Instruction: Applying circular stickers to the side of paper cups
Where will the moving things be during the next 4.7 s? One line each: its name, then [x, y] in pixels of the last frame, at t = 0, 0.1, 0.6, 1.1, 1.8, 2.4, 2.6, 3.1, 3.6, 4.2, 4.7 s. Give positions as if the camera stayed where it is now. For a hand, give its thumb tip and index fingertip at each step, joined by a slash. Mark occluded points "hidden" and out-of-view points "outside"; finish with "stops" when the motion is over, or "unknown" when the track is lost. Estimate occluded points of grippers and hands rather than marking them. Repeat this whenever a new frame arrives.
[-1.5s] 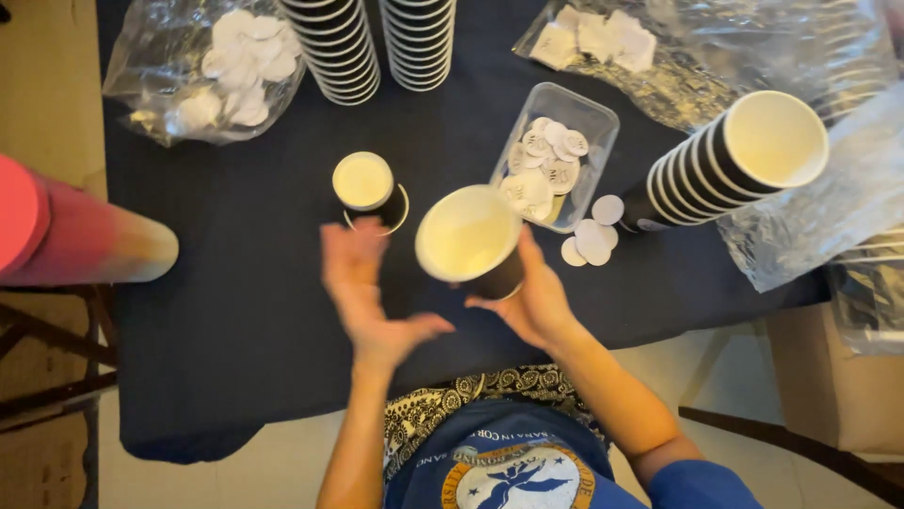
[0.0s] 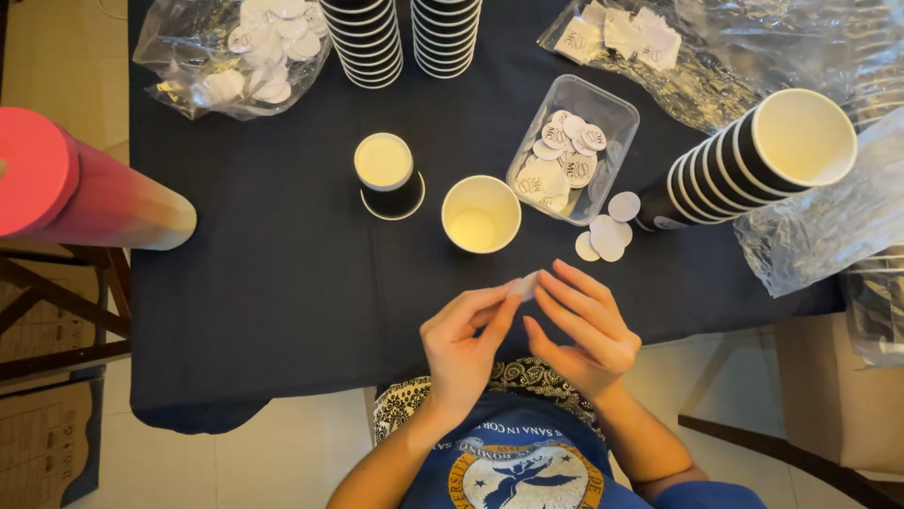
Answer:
round white logo sticker: [524, 287] [527, 293] [524, 319] [529, 322] [537, 311] [546, 295] [540, 302] [532, 282] [505, 274] [519, 275] [571, 280]
round white sticker backing: hidden hidden hidden hidden hidden hidden [549, 294] [612, 234] stops
left hand: [522, 304]/[515, 289] [521, 311]/[516, 299] [531, 332]/[519, 316] [540, 335]/[530, 321] [543, 321]/[536, 320] [525, 302]/[523, 301] [534, 307]/[531, 304] [512, 293]/[512, 287] [498, 291]/[485, 276] [501, 287]/[429, 226] [521, 257]/[431, 188]
right hand: [520, 305]/[533, 299] [522, 312]/[536, 302] [529, 343]/[528, 323] [535, 350]/[534, 326] [532, 331]/[538, 317] [566, 310]/[582, 277] [535, 313]/[552, 278] [617, 250]/[618, 249] [498, 303]/[506, 298] [527, 285]/[528, 289] [579, 284]/[591, 285]

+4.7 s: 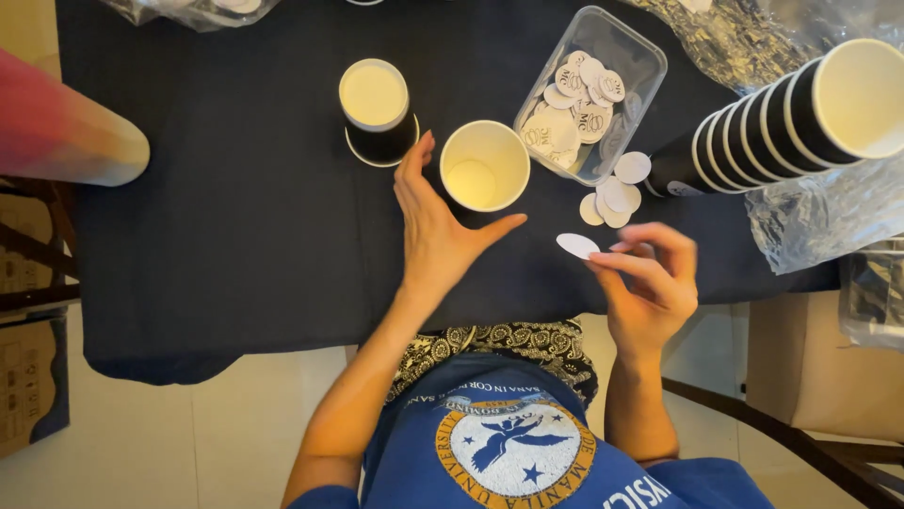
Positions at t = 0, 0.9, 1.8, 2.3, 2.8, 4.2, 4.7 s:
black paper cup: [483, 170] [511, 237] [491, 242] [490, 220] [492, 220] [493, 229] outside
round white logo sticker: [578, 246] [544, 322] [506, 344] [505, 254] [495, 239] [495, 253] hidden
left hand: [524, 217]/[428, 131] [493, 246]/[493, 198] [490, 280]/[487, 207] [490, 237]/[482, 181] [487, 225]/[479, 175] [483, 228]/[477, 175] [429, 156]/[332, 123]
right hand: [585, 251]/[599, 253] [562, 322]/[567, 312] [520, 344]/[523, 336] [516, 255]/[526, 250] [507, 241]/[518, 230] [488, 274]/[535, 164] [884, 127]/outside

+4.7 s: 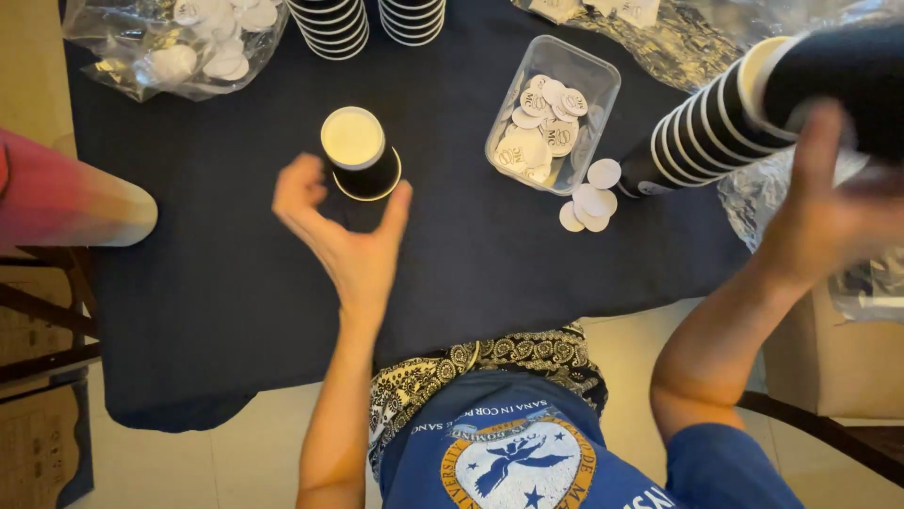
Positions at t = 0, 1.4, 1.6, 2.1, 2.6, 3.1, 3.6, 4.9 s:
black paper cup: [836, 88] [793, 80] stops
black paper cup: [359, 151] [447, 200] [444, 193] [446, 178] stops
round white logo sticker: hidden [535, 131] [536, 129] [542, 241] [521, 284] [526, 305] [530, 314] [494, 252]
left hand: [405, 187]/[313, 167] [480, 252]/[429, 179] [456, 239]/[433, 170] [510, 294]/[495, 257] [514, 300]/[513, 281] [526, 317]/[518, 298] [531, 315]/[522, 300] [493, 269]/[479, 282]
right hand: [817, 112]/[895, 129] [525, 147]/[532, 117] [527, 149]/[528, 125] [541, 262]/[550, 263] [508, 297]/[524, 277] [521, 331]/[521, 296] [532, 344]/[519, 303] [502, 264]/[498, 271]

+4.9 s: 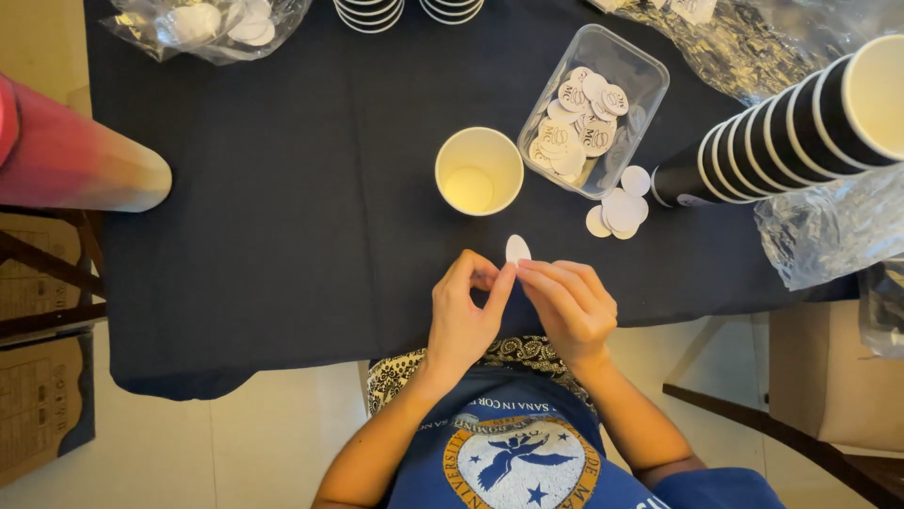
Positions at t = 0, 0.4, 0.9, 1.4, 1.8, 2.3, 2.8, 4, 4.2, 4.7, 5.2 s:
black paper cup: [477, 173] [477, 173] [494, 219] [487, 217] [497, 221] [486, 221] [487, 215] [489, 214] [515, 268] [530, 277] [521, 257]
round white logo sticker: [517, 252] [557, 249] [560, 279] [555, 293] [535, 285] [508, 241] [507, 246] [500, 256] [501, 257] stops
left hand: [514, 269]/[497, 280] [491, 259]/[426, 172] [504, 241]/[487, 170] [476, 216]/[487, 210] [516, 244]/[482, 187] [495, 212]/[476, 185] [483, 193]/[473, 174] [511, 282]/[467, 191] [513, 299]/[499, 212] [520, 316]/[512, 219] [497, 240]/[539, 252]
right hand: [524, 265]/[520, 273] [561, 264]/[564, 270] [576, 283]/[580, 291] [574, 301]/[574, 307] [546, 285]/[559, 280] [524, 247]/[533, 237] [521, 250]/[525, 250] [507, 264]/[555, 218] [522, 272]/[552, 235] [545, 273]/[562, 255] [565, 302]/[576, 231]

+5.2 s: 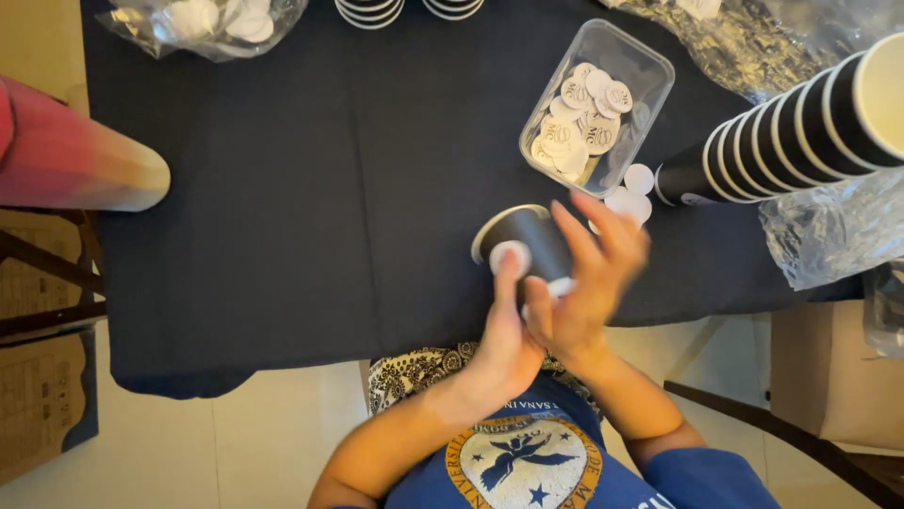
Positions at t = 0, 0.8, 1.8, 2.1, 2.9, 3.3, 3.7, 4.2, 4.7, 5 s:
black paper cup: [525, 254] [544, 259] [554, 248] outside outside stops
round white logo sticker: [508, 259] [548, 272] hidden hidden hidden hidden hidden hidden hidden hidden
stack of black paper cups: hidden hidden hidden hidden hidden outside outside outside [466, 36] [455, 145]
left hand: [501, 237]/[543, 249] [559, 281]/[541, 250] [572, 302]/[518, 208] [562, 245]/[508, 122] unknown
right hand: [571, 301]/[582, 228] [586, 255]/[584, 220] [540, 296]/[607, 214] [858, 172]/outside unknown

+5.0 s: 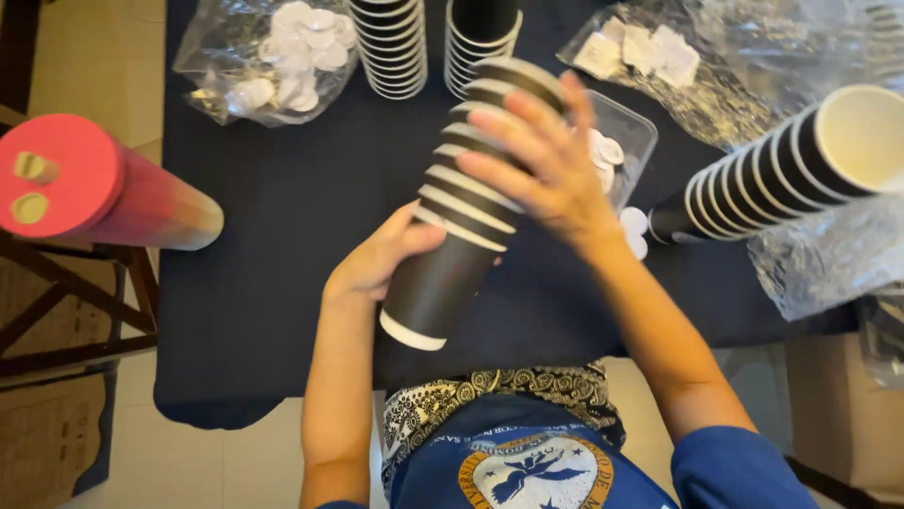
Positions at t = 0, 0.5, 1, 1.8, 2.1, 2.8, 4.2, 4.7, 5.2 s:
stack of black paper cups: [466, 202] [421, 194] [371, 132] [462, 178] [467, 198] [435, 199] [378, 171] [338, 132] [338, 132]
black paper cup: hidden hidden hidden hidden hidden hidden [440, 160] [471, 213] [481, 183]
round white logo sticker: hidden hidden [577, 160] [514, 272] [514, 272] [514, 272] [514, 272] [518, 263] [521, 258]
left hand: [447, 222]/[469, 200] [431, 208]/[375, 162] [431, 191]/[339, 130] [458, 228]/[417, 155] [429, 280]/[406, 175] [419, 265]/[355, 188] [426, 197]/[340, 125] [467, 289]/[354, 206] [501, 223]/[463, 146]
right hand: [488, 150]/[471, 143] [546, 196]/[559, 170] [565, 170]/[575, 153] [473, 257]/[510, 188] [491, 181]/[503, 159] [465, 175]/[484, 145] [409, 176]/[446, 102] [528, 196]/[490, 190] [515, 265]/[526, 241]

